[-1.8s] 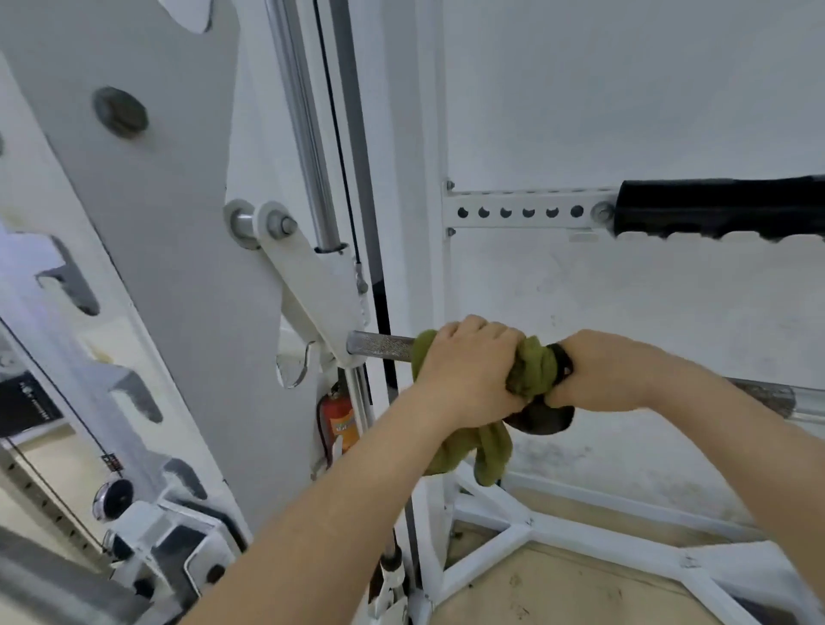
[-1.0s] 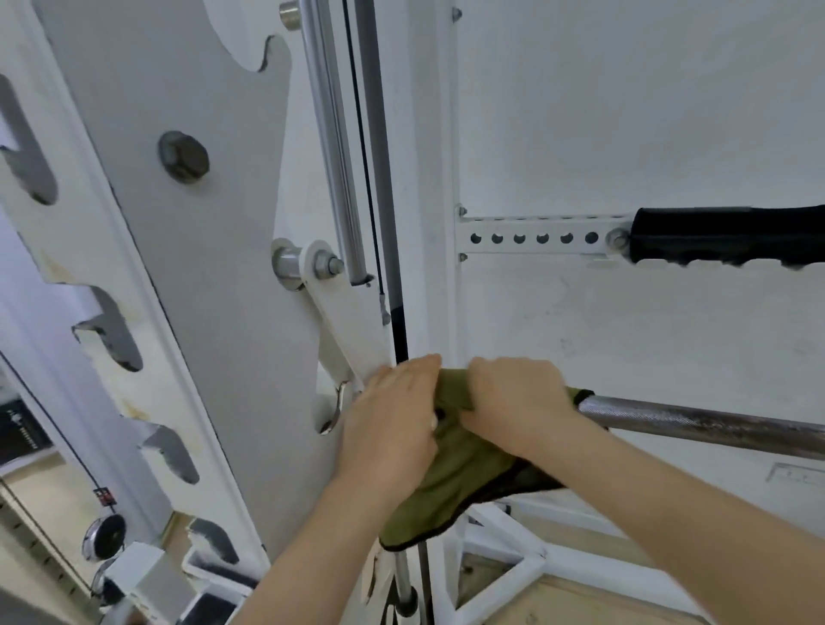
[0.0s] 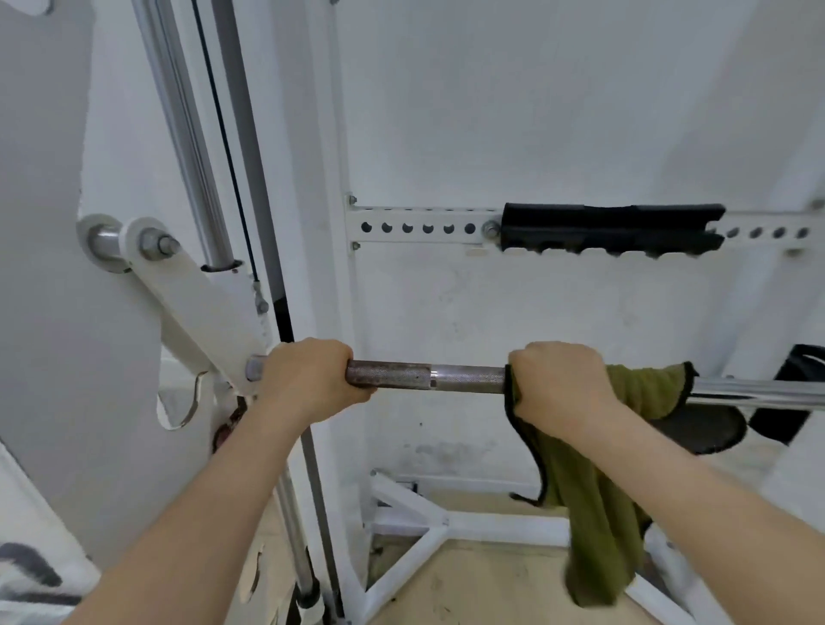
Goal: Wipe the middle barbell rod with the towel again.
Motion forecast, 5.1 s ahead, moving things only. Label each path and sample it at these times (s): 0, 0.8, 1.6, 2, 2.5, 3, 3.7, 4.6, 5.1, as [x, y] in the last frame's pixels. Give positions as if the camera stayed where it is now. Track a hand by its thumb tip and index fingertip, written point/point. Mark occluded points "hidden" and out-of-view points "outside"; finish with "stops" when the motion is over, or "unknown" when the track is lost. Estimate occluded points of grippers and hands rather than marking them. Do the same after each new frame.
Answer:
olive green towel with black trim: [606, 457] [549, 399] [536, 449] [468, 417] [581, 460] [559, 462] [547, 435] [554, 397] [521, 384]
left hand: [377, 377]/[341, 378] [349, 369]/[334, 376] [355, 368]/[335, 379] [346, 374]/[333, 378] [559, 441]/[575, 359] [602, 415]/[576, 401] [603, 367]/[581, 387] [512, 315]/[484, 263] [302, 408]/[323, 351]
right hand: [523, 382]/[520, 380] [401, 375]/[418, 377] [538, 378]/[556, 381] [385, 370]/[392, 376] [607, 326]/[589, 333] [666, 346]/[672, 371] [667, 345]/[685, 389] [603, 343]/[587, 299] [362, 375]/[379, 361]

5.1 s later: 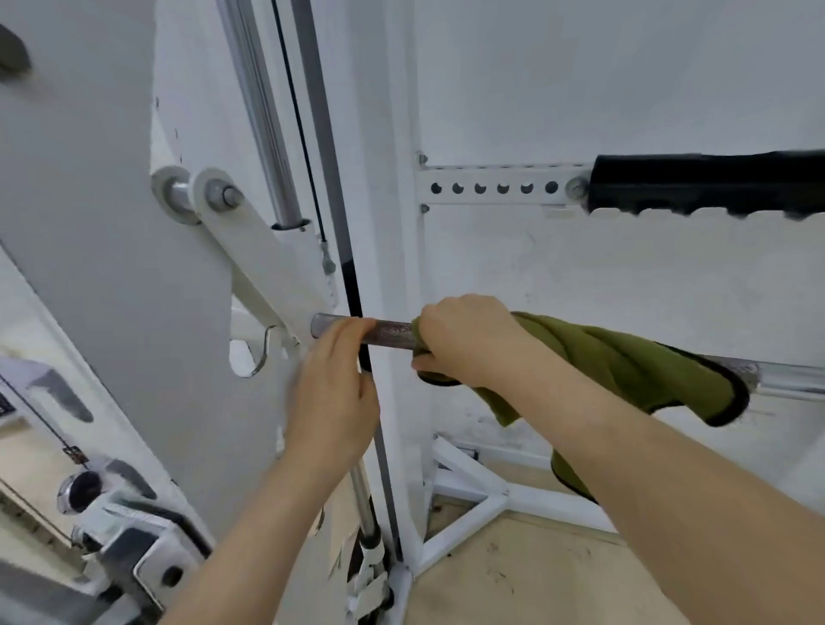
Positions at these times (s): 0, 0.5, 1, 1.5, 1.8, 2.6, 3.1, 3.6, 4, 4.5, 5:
olive green towel with black trim: [586, 367] [492, 384] [400, 366] [505, 385] [550, 404] [598, 421] [570, 413] [383, 362] [438, 391] [466, 392] outside
left hand: [350, 377]/[371, 320] [533, 361]/[505, 303] [393, 359]/[386, 329] [707, 375]/[659, 352] [600, 319]/[558, 343] [613, 386]/[600, 368] [556, 364]/[554, 358] [379, 340]/[370, 344] [436, 356]/[417, 339] [502, 372]/[505, 355] outside
right hand: [410, 347]/[428, 334] [544, 290]/[540, 290] [588, 304]/[629, 361] [680, 264]/[647, 285] [794, 319]/outside [810, 333]/outside [730, 344]/[708, 301] [432, 368]/[432, 329] [508, 378]/[495, 320] [547, 363]/[568, 365] outside

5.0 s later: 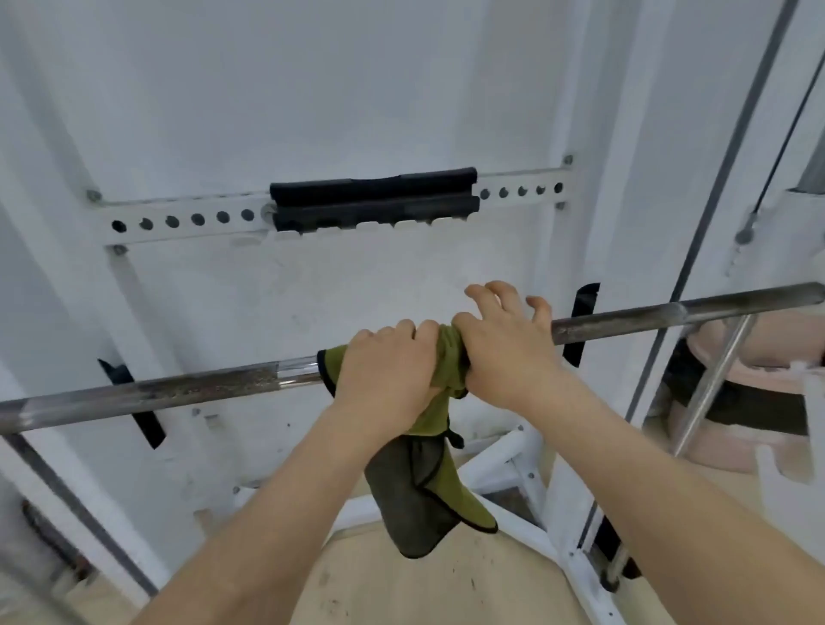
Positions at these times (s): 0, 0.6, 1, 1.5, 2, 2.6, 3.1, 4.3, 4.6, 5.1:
olive green towel with black trim: [423, 432] [623, 376] [633, 372] [648, 366] [738, 343] [788, 353] [780, 376] [662, 350] [567, 404] [578, 267]
left hand: [447, 364]/[429, 331] [595, 361]/[598, 341] [573, 326]/[569, 315] [555, 337]/[548, 316] [694, 322]/[714, 259] outside/[788, 306] [789, 296]/[786, 289] [633, 332]/[604, 320] [551, 352]/[534, 329] [525, 171]/[517, 181]
right hand: [468, 361]/[461, 332] [566, 358]/[543, 316] [645, 329]/[665, 318] [646, 334]/[665, 319] [659, 328]/[656, 308] outside/[820, 323] outside [706, 313]/[722, 310] [603, 332]/[609, 326] [695, 155]/[666, 149]

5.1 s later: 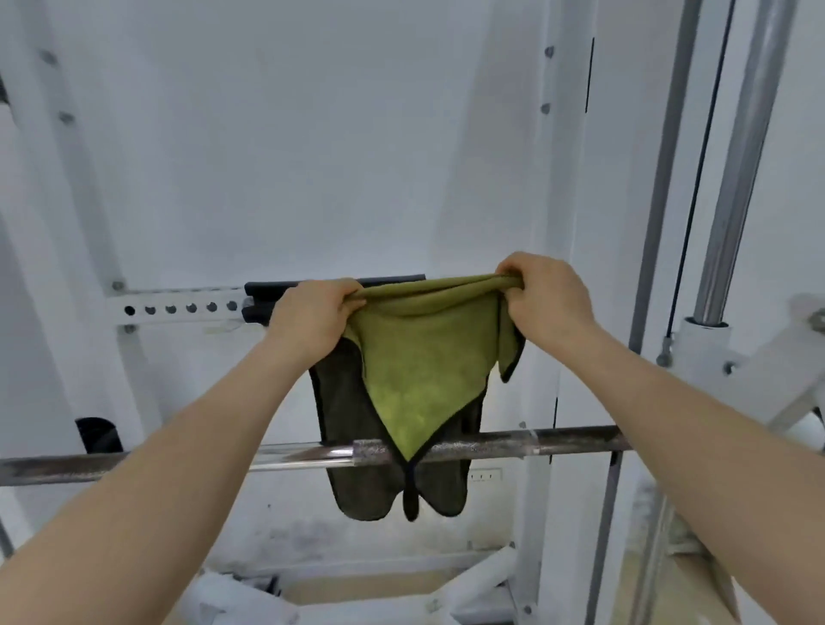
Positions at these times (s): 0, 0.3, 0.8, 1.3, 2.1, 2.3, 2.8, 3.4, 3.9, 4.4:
olive green towel with black trim: [412, 380] [452, 359] [437, 510] [476, 451] [649, 463] [641, 464] [633, 434] [277, 455] [83, 494] [354, 453]
left hand: [361, 293]/[363, 299] [382, 342]/[415, 338] [325, 442]/[305, 444] [310, 439]/[297, 445] [710, 435]/[657, 415] [721, 458]/[667, 442] [605, 447]/[606, 416] [271, 460]/[261, 445] [85, 478]/[126, 440] [396, 479]/[399, 433]
right hand: [517, 284]/[496, 277] [524, 402]/[512, 363] [357, 442]/[368, 430] [383, 434]/[378, 430] [634, 500]/[652, 435] [693, 513]/[702, 473] [703, 403]/[658, 400] [290, 446]/[290, 427] [122, 429]/[127, 435] [439, 462]/[427, 425]

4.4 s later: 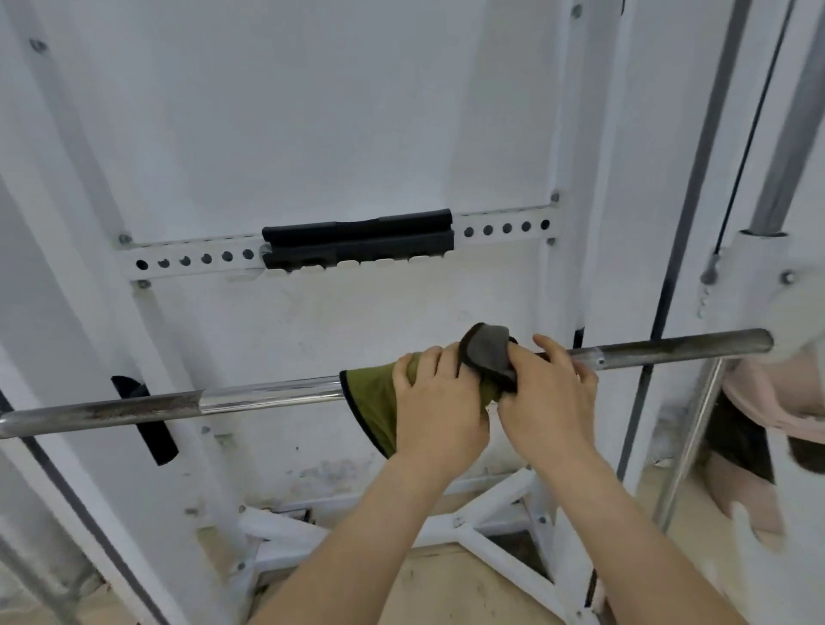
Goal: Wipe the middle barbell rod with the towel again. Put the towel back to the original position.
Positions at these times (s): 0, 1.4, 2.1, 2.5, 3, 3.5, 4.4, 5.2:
olive green towel with black trim: [432, 387] [371, 601] outside hidden hidden hidden hidden outside
left hand: [477, 409]/[474, 366] [351, 534]/[393, 513] outside unknown
right hand: [521, 390]/[504, 356] [418, 468]/[397, 510] [232, 424]/[212, 419] unknown

